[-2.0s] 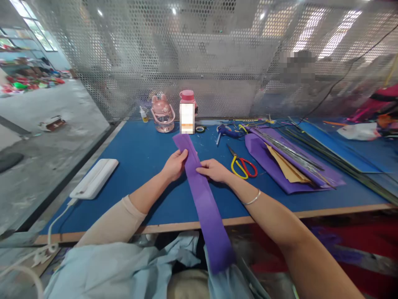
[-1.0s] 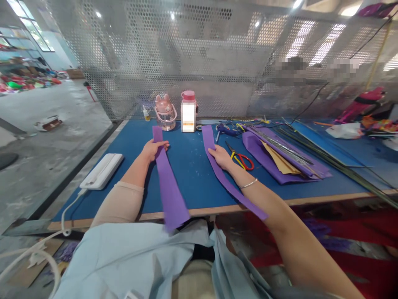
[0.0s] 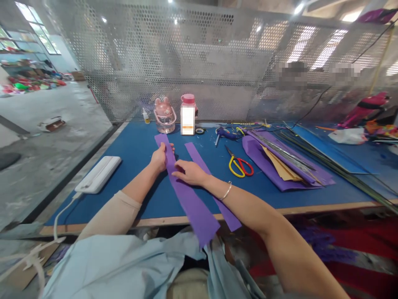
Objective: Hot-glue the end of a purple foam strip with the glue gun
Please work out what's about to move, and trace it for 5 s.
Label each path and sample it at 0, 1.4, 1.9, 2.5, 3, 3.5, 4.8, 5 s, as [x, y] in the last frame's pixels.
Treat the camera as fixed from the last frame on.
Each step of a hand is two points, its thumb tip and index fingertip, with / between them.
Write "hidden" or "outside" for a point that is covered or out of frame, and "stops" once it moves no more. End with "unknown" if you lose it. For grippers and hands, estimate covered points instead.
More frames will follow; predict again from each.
single purple foam strip: [210, 178] [210, 178] [210, 178] [210, 178] [202, 175] [191, 181] [181, 173] [181, 173]
stack of purple foam strips: [185, 191] [159, 190] [140, 194] [146, 195] [130, 182] stops
left hand: [163, 141]/[173, 146] [158, 145]/[154, 143] [153, 144]/[149, 141] [182, 144]/[186, 139] [192, 169]/[197, 163] [184, 181]/[187, 171] [174, 178]/[172, 177] [180, 185]/[185, 175]
right hand: [173, 172]/[175, 169] [165, 190]/[163, 181] [159, 228]/[143, 207] [156, 222]/[148, 203] [213, 231]/[206, 198] [228, 211]/[225, 207] [215, 214]/[210, 195] [221, 214]/[218, 195]

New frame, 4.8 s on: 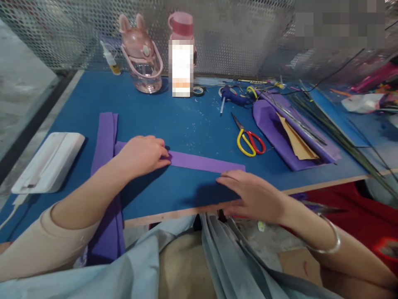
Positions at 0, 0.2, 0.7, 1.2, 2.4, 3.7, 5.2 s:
single purple foam strip: [179, 159] [180, 159] [182, 159] [177, 160] [163, 157] [170, 143] [163, 136]
red and yellow scissors: [248, 139] [248, 139] [255, 137] [263, 143] stops
left hand: [169, 161]/[166, 159] [178, 171]/[183, 156] [179, 164]/[182, 160] [174, 165]/[181, 160] [142, 151]/[143, 141] [195, 165]/[197, 163] [192, 163]/[196, 163]
right hand: [224, 205]/[217, 181] [230, 203]/[225, 181] [251, 151]/[250, 143] [225, 176]/[223, 170] [217, 161]/[207, 162] [215, 167]/[214, 166] [210, 167]/[214, 172]

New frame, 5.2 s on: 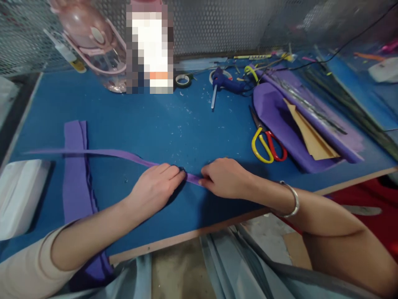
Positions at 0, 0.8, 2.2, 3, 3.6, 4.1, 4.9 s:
single purple foam strip: [134, 158] [127, 154] [138, 143] [145, 146] [148, 148] [147, 150] [146, 147]
blue hot glue gun: [228, 82] [230, 72] [227, 165] [228, 166] [231, 166] [231, 162] [248, 134]
left hand: [178, 179]/[184, 177] [179, 180]/[181, 178] [183, 185]/[186, 180] [187, 183]/[193, 178] [185, 191]/[197, 183] [186, 185]/[198, 178] [192, 192]/[203, 182]
right hand: [201, 181]/[207, 183] [232, 85]/[232, 65] [226, 173]/[226, 168] [229, 174]/[228, 169] [231, 175]/[238, 172] [230, 171]/[235, 166] [246, 146]/[245, 148]

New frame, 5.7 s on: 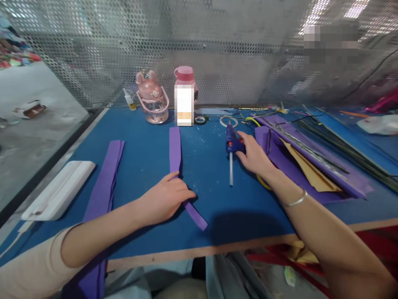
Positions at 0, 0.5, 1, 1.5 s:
single purple foam strip: [176, 169] [181, 175] stops
stack of purple foam strips: [101, 203] [101, 203] [85, 225] [134, 208]
left hand: [179, 196]/[194, 199] [138, 159]/[139, 148] [115, 178]/[106, 171] [147, 164]/[140, 152]
right hand: [235, 151]/[234, 133] [233, 141]/[234, 131] stops

